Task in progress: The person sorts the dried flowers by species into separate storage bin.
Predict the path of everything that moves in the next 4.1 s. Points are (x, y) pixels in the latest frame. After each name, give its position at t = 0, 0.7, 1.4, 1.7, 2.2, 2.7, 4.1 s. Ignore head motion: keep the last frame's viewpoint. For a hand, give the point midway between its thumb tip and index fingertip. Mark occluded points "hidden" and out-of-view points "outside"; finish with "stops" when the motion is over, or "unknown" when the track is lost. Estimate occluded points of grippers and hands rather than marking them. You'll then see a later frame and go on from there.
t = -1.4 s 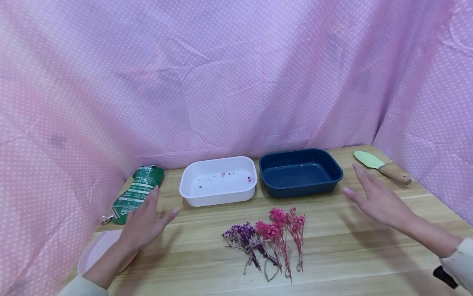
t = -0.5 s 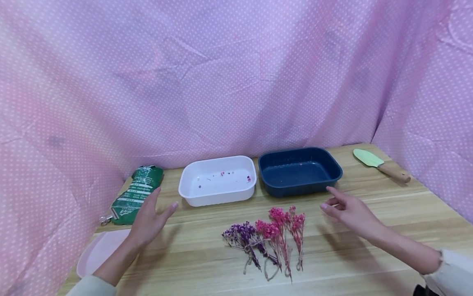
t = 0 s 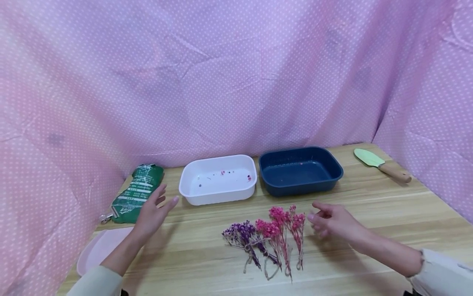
pink dried flower bunch: (297, 229) (295, 228) (302, 220) (299, 217) (301, 223) (301, 221) (270, 180)
left hand: (167, 190) (173, 186) (180, 187) stops
right hand: (311, 212) (292, 238) (305, 227) (303, 224) (308, 235) (311, 234) (276, 188)

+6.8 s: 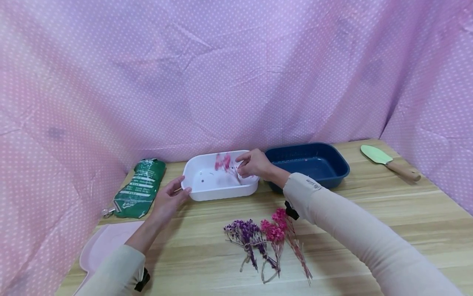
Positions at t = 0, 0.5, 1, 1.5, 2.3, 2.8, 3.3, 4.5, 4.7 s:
pink dried flower bunch: (285, 228) (285, 228) (285, 228) (285, 228) (285, 228) (286, 228) (282, 226) (274, 206) (269, 199)
right hand: (235, 166) (239, 160) (267, 170) (293, 186) (295, 227) (290, 240) (294, 240) (280, 218) (275, 211)

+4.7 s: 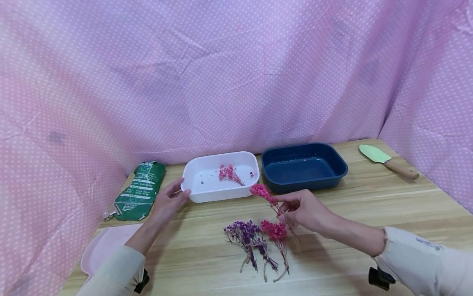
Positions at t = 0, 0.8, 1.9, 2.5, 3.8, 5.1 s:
pink dried flower bunch: (268, 199) (254, 176) (231, 151) (226, 163) (220, 175) (220, 175)
right hand: (274, 210) (259, 187) (232, 158) (232, 165) (279, 198) (279, 241)

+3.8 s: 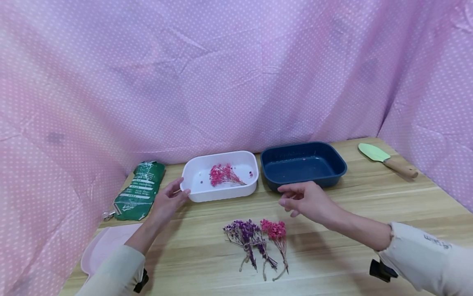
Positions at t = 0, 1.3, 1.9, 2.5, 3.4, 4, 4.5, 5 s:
pink dried flower bunch: (276, 234) (274, 233) (283, 213) (276, 196) (249, 172) (236, 154) (240, 173) (247, 170)
right hand: (277, 197) (278, 240) (283, 218) (276, 198) (250, 174) (233, 155) (239, 153) (271, 158)

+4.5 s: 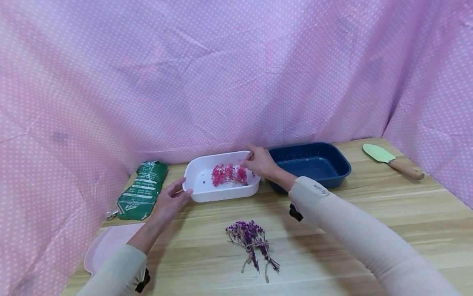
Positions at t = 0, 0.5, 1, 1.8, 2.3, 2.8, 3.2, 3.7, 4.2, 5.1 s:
right hand: (242, 154) (274, 159) (313, 169) (344, 164) (357, 157) (348, 158) stops

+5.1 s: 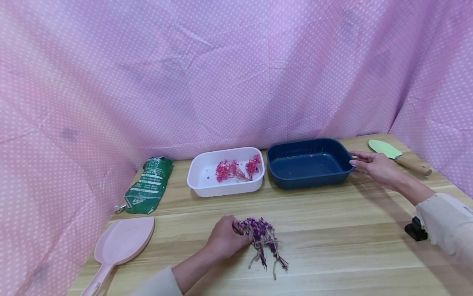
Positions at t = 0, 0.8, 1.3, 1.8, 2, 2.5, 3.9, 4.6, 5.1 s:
purple dried flower bunch: (247, 230) (239, 218) (240, 230) (236, 211) (237, 214) (238, 209) (250, 195) (262, 168) (269, 157)
purple dried flower bunch: (265, 232) (255, 222) (259, 234) (255, 217) (257, 219) (257, 212) (266, 227) stops
left hand: (243, 241) (234, 220) (241, 233) (236, 212) (236, 219) (244, 219) (257, 203) (266, 174) (276, 159)

